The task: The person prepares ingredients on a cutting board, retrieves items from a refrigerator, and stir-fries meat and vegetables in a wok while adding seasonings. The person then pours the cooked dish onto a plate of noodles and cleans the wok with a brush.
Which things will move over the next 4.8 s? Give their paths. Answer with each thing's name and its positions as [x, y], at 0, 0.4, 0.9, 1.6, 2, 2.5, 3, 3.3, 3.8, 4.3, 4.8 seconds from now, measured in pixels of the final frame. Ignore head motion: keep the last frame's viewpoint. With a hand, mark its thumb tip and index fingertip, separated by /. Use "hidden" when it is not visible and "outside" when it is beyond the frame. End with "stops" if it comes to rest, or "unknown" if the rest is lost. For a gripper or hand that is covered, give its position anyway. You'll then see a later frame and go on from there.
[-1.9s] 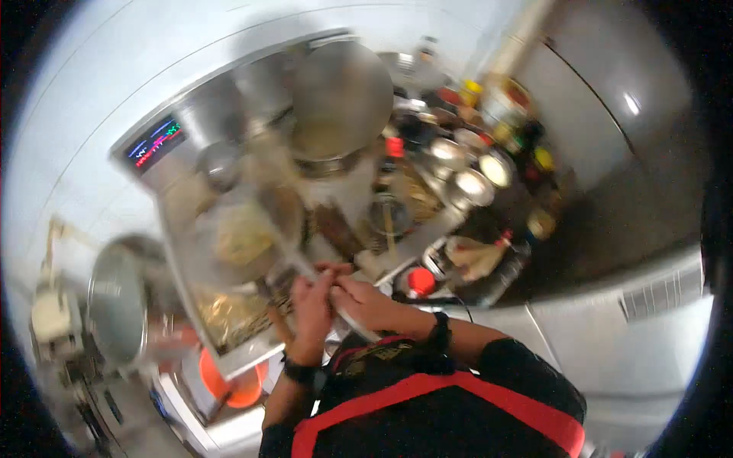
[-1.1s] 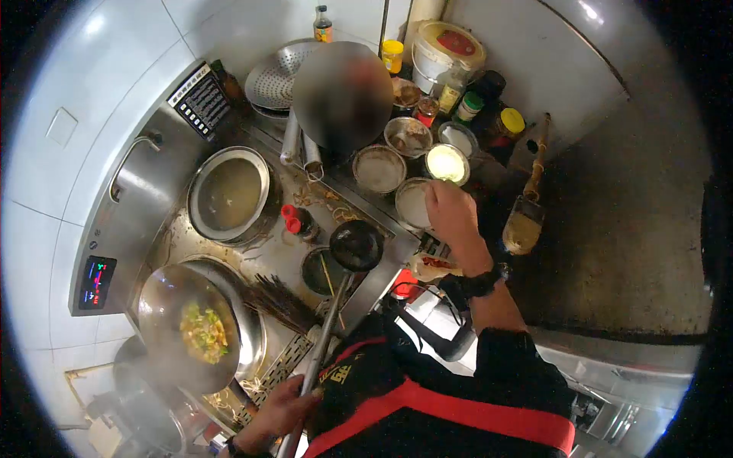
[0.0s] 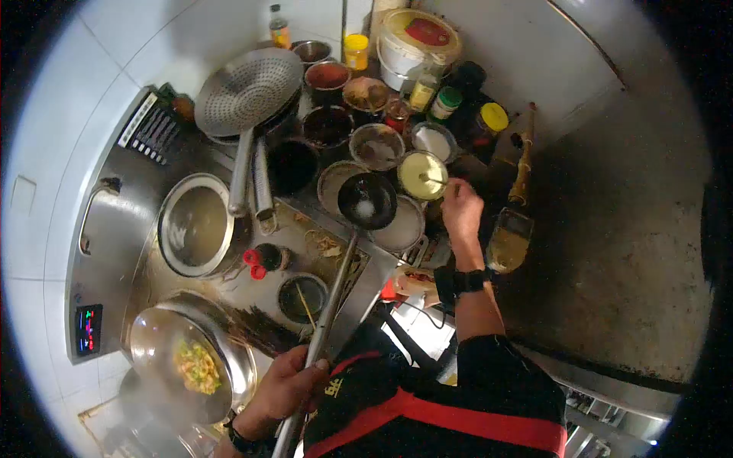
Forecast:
long-handled metal ladle: [337, 289] [340, 276] [317, 268] [291, 263] [294, 256] [313, 241] [296, 240] [317, 239] [157, 345] [242, 399] [240, 421]
left hand: [325, 359]/[322, 371] [335, 345]/[331, 354] [311, 367]/[309, 371] [285, 362]/[290, 362] [286, 354]/[287, 355] [308, 311]/[305, 320] [300, 313]/[297, 324] [310, 320]/[311, 329] [229, 429]/[183, 402] [267, 445]/[271, 443] [256, 448]/[261, 450]
right hand: [449, 181]/[447, 183] [465, 188]/[461, 187] [393, 194]/[397, 191] [389, 138]/[392, 136] [396, 150]/[396, 150] [403, 135]/[403, 135] [408, 142]/[407, 143] [403, 142]/[412, 135] [255, 414]/[227, 397] [320, 413]/[296, 406] [301, 427]/[278, 417]

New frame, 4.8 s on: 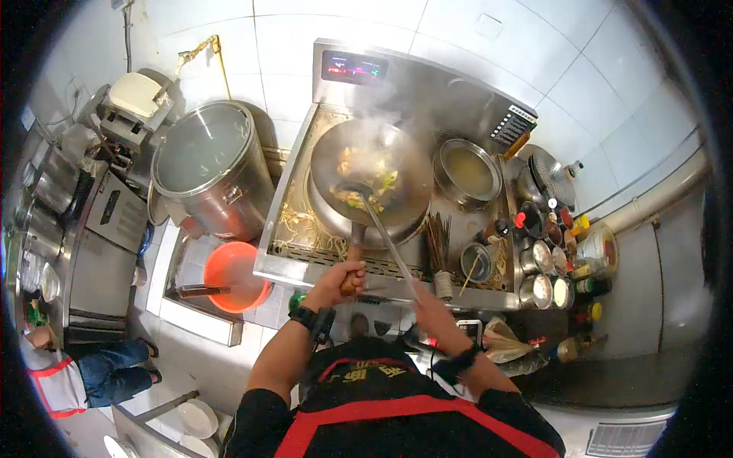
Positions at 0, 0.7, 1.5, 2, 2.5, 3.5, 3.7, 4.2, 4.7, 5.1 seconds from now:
wok with wooden handle: [370, 177] [370, 176] [370, 176] [354, 180] [369, 176] stops
long-handled metal ladle: [386, 237] [416, 219] [416, 230] [394, 245] [411, 195] [403, 197] [408, 231] [403, 230] [409, 231] [418, 222]
left hand: [362, 259]/[357, 265] [368, 260]/[368, 264] [375, 262]/[370, 268] [378, 262]/[373, 267] [360, 258]/[354, 263] [366, 260]/[361, 264] [367, 260]/[363, 264] [372, 261]/[367, 263] [376, 263]/[372, 265] [379, 263]/[374, 267]
right hand: [415, 296]/[419, 272] [433, 271]/[435, 250] [433, 275]/[440, 252] [424, 262]/[430, 276] [417, 248]/[415, 231] [415, 256]/[420, 231] [439, 286]/[439, 260] [437, 282]/[436, 257] [450, 283]/[446, 259] [435, 267]/[438, 247]

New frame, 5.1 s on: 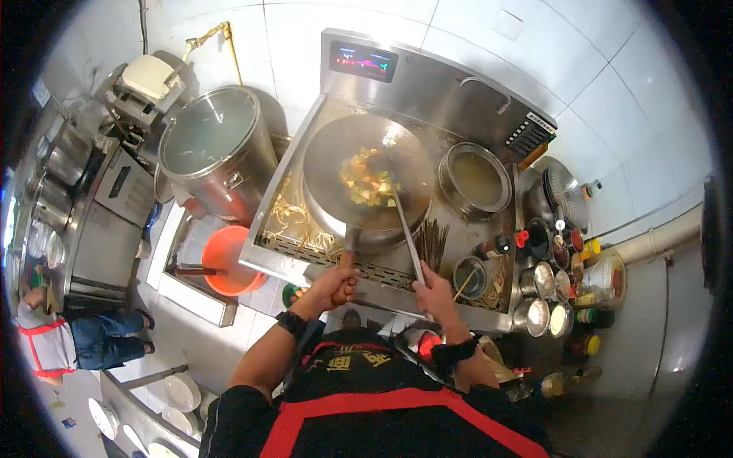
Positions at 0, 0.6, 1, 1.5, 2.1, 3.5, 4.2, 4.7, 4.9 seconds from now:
wok with wooden handle: [366, 175] [365, 176] [367, 177] [367, 177] [366, 177] [146, 457] outside stops
long-handled metal ladle: [405, 229] [399, 239] [426, 235] [420, 225] [407, 257] [145, 422] outside outside outside
left hand: [357, 268]/[352, 271] [344, 268]/[351, 276] [317, 307]/[326, 312] [312, 289]/[321, 288] [353, 266]/[367, 274] outside outside outside outside
right hand: [417, 280]/[424, 258] [440, 299]/[437, 275] [459, 296]/[463, 269] [432, 294]/[439, 280] [401, 289]/[403, 289] [167, 401]/[150, 409] outside outside outside

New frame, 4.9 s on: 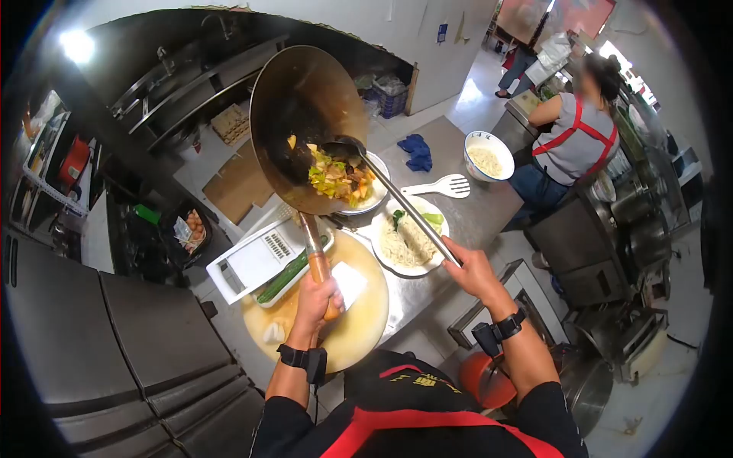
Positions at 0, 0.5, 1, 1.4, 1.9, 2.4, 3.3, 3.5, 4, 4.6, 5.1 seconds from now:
wok with wooden handle: [309, 133] [304, 121] [305, 111] [304, 106] [378, 130] [536, 399] outside stops
long-handled metal ladle: [399, 197] [380, 189] [386, 216] [403, 199] [457, 249] outside outside outside outside outside outside
left hand: [337, 278]/[333, 264] [330, 284]/[330, 266] [329, 271]/[327, 263] [327, 270]/[322, 268] [362, 312]/[366, 300] [469, 435]/[469, 437] outside outside [430, 455]/[434, 452] [434, 457]/[433, 451] outside
right hand: [446, 260]/[445, 235] [424, 261]/[422, 232] [440, 286]/[435, 263] [444, 273]/[441, 250] [441, 330]/[444, 332] outside outside outside outside outside outside

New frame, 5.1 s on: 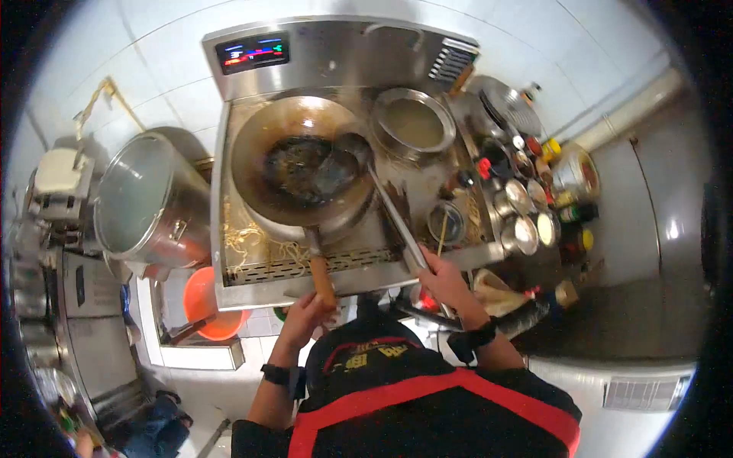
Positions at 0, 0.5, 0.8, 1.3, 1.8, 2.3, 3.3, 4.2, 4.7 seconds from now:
wok with wooden handle: [302, 164] [305, 161] [304, 163] [295, 162] [295, 163] [292, 166] [295, 164] [310, 157] [330, 144]
long-handled metal ladle: [392, 213] [451, 221] stops
bamboo wok brush: [400, 227] [400, 227] [400, 223] [287, 207] [278, 195] [297, 196] [290, 193] [347, 169] [399, 215]
left hand: [321, 291]/[331, 294] [319, 270]/[322, 273] [317, 271]/[318, 275] [319, 273]/[315, 276] [325, 273]/[322, 273] [325, 272]/[320, 277] [314, 263]/[320, 266] [340, 288]/[335, 289] [332, 295]/[320, 290]
right hand: [420, 269]/[416, 249] [459, 280]/[464, 266] [407, 259]/[420, 244] [329, 227]/[313, 190] [314, 215]/[290, 186] [336, 204]/[315, 177] [330, 207]/[306, 183] [382, 220]/[383, 179] [411, 252]/[417, 215]

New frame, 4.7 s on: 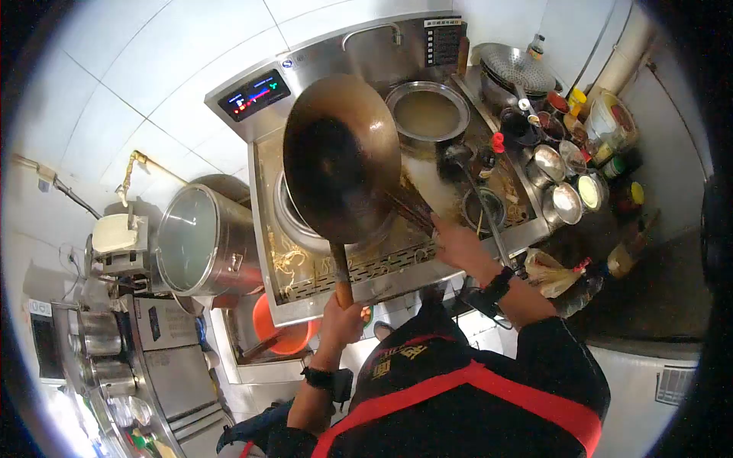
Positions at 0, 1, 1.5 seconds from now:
wok with wooden handle: [341, 160] [340, 171] [310, 186]
bamboo wok brush: [417, 213] [434, 216] [428, 227]
left hand: [360, 301]/[351, 298] [353, 308]/[344, 304] [340, 275]/[347, 285]
right hand: [435, 248]/[434, 209] [441, 259]/[445, 223] [433, 272]/[442, 232]

